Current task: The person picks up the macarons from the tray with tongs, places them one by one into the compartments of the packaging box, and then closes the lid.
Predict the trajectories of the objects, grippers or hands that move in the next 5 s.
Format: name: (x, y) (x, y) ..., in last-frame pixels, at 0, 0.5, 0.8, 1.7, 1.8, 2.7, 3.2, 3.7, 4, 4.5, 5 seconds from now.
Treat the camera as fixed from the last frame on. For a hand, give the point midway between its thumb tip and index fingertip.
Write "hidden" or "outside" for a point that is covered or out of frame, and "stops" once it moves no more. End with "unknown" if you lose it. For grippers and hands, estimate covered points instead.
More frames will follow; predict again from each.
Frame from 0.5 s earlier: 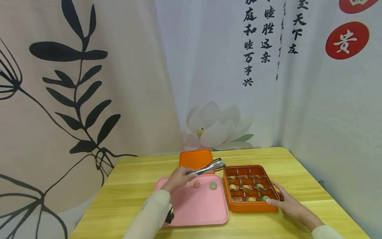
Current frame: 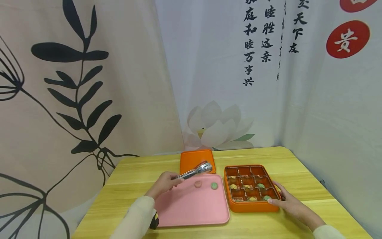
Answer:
metal tongs: (194, 172) (183, 179) (180, 182) (181, 187) (181, 187) (180, 187) (180, 184) (185, 179) (192, 175) (211, 170) (227, 168)
pink macaron: (198, 184) (198, 184) (198, 184) (198, 184) (198, 184) (197, 183) (195, 178) (199, 173) (207, 170) (226, 164) (242, 165)
left hand: (179, 181) (170, 184) (166, 188) (168, 192) (168, 192) (168, 193) (167, 192) (172, 188) (179, 183) (197, 178) (214, 177)

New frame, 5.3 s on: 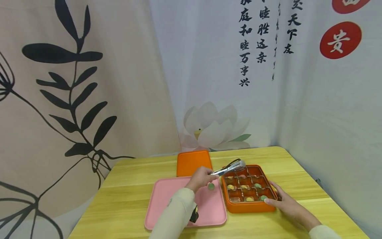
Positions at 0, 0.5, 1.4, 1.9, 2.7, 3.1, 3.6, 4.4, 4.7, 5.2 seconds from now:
metal tongs: (227, 169) (219, 167) (202, 170) (198, 176) (195, 185) (194, 187) stops
left hand: (213, 178) (207, 175) (189, 179) (185, 184) (180, 194) stops

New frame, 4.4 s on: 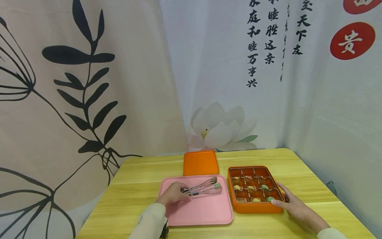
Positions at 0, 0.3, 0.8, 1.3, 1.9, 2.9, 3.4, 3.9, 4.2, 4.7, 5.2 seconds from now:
metal tongs: (201, 189) (201, 188) (201, 189) (201, 189) (200, 187) (199, 189) (200, 189) (199, 188) (198, 188) (198, 185) (202, 178)
green macaron: (217, 186) (217, 186) (217, 186) (217, 186) (217, 186) (217, 186) (217, 186) (216, 184) (216, 182) (216, 179) (219, 173)
left hand: (188, 195) (188, 194) (188, 193) (189, 194) (187, 191) (186, 193) (188, 193) (186, 194) (186, 193) (185, 191) (189, 183)

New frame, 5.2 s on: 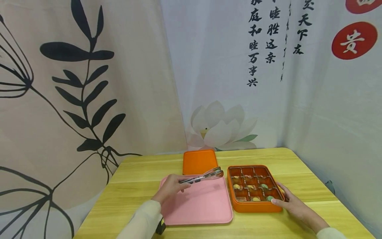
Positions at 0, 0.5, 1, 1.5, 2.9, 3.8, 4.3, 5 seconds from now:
metal tongs: (202, 177) (215, 170) (237, 166) (245, 168) (167, 153) (145, 169) (146, 177) (146, 183)
green macaron: (219, 172) (233, 166) (255, 162) (260, 165) (260, 177) stops
left hand: (188, 183) (202, 177) (222, 173) (230, 174) (162, 161) (140, 176) (141, 183) (141, 189)

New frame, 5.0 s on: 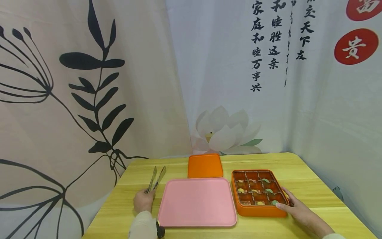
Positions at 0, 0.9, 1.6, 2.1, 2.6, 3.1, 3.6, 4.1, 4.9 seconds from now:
left hand: (148, 191) (147, 189) (150, 173) (161, 162) (173, 158) (178, 161) (184, 164) (185, 166) (186, 166)
right hand: (276, 193) (276, 193) (277, 180) (256, 160) (234, 153) (216, 155) (213, 161) (215, 165) (214, 166)

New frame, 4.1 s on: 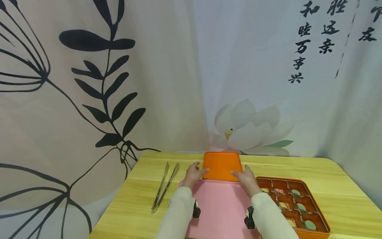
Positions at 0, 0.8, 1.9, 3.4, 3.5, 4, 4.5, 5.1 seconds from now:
orange box lid: (223, 167) (221, 166) (221, 162) (228, 169) (228, 169) (233, 166) (236, 162) (237, 159)
left hand: (200, 166) (202, 165) (197, 165) (203, 165) (203, 165) (207, 161) (209, 158) (211, 157)
right hand: (235, 168) (234, 169) (237, 168) (247, 167) (248, 167) (253, 163) (255, 160) (257, 158)

